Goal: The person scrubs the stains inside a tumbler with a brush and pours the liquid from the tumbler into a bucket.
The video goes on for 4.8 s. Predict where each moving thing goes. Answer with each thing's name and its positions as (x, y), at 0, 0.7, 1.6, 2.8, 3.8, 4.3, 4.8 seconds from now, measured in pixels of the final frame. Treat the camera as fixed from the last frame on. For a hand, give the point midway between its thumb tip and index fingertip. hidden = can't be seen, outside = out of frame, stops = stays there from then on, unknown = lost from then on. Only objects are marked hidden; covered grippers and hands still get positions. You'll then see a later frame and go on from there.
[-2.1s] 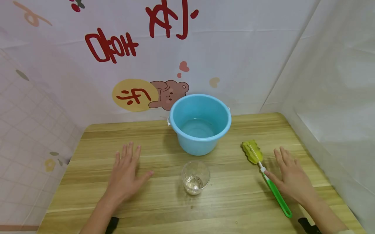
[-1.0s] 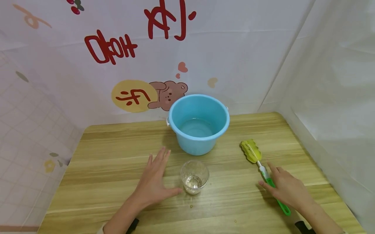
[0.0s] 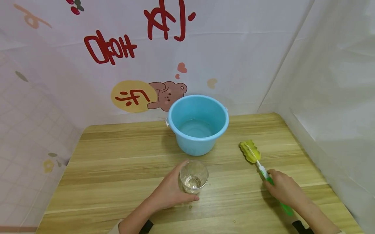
yellow sponge brush with green handle: (263, 171) (268, 166) (279, 155) (278, 135) (256, 146) (239, 149) (221, 154)
right hand: (268, 179) (274, 173) (285, 166) (292, 143) (274, 143) (259, 143) (239, 141)

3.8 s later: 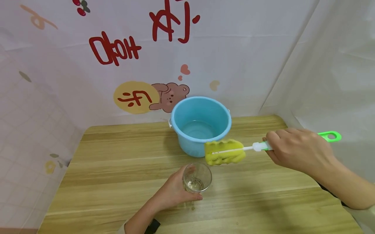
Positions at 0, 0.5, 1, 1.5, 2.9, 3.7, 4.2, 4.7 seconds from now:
yellow sponge brush with green handle: (261, 146) (244, 150) (226, 155) (208, 160) (200, 169) (202, 169) (198, 172) (195, 168)
right hand: (279, 144) (265, 144) (244, 142) (222, 143) (206, 155) (213, 156) (200, 166) (200, 156)

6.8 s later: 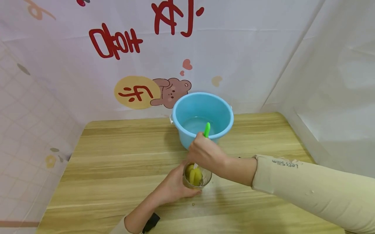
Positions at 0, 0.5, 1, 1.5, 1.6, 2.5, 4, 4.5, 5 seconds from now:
yellow sponge brush with green handle: (197, 164) (201, 163) (206, 166) (203, 168) (201, 167) (203, 160) (199, 164) (202, 157) (209, 156)
right hand: (204, 151) (212, 150) (221, 154) (214, 156) (211, 156) (216, 146) (215, 154) (217, 144) (226, 143)

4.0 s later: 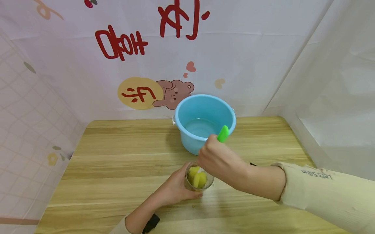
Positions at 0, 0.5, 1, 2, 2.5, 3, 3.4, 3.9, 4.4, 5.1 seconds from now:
yellow sponge brush with green handle: (203, 167) (205, 160) (212, 159) (210, 167) (205, 162) (212, 154) (218, 157) (218, 165) (210, 169) (210, 160)
right hand: (219, 157) (220, 147) (230, 146) (230, 157) (222, 149) (230, 141) (239, 142) (239, 152) (231, 155) (231, 150)

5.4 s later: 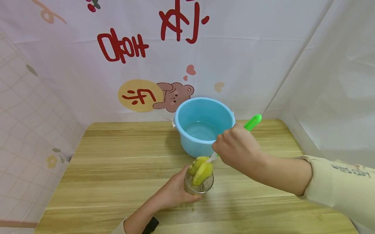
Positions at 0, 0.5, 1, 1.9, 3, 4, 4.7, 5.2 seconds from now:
yellow sponge brush with green handle: (214, 156) (222, 155) (226, 165) (217, 157) (243, 159) (257, 170) (258, 180) (263, 178)
right hand: (234, 146) (244, 147) (254, 158) (241, 147) (270, 157) (278, 173) (262, 187) (265, 186)

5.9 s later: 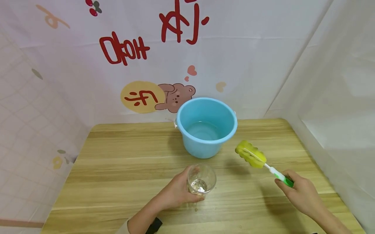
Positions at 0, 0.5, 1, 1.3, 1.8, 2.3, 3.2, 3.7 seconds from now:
right hand: (278, 181) (280, 183) (280, 184) (279, 186) (281, 179) (275, 165) (253, 131) (241, 124)

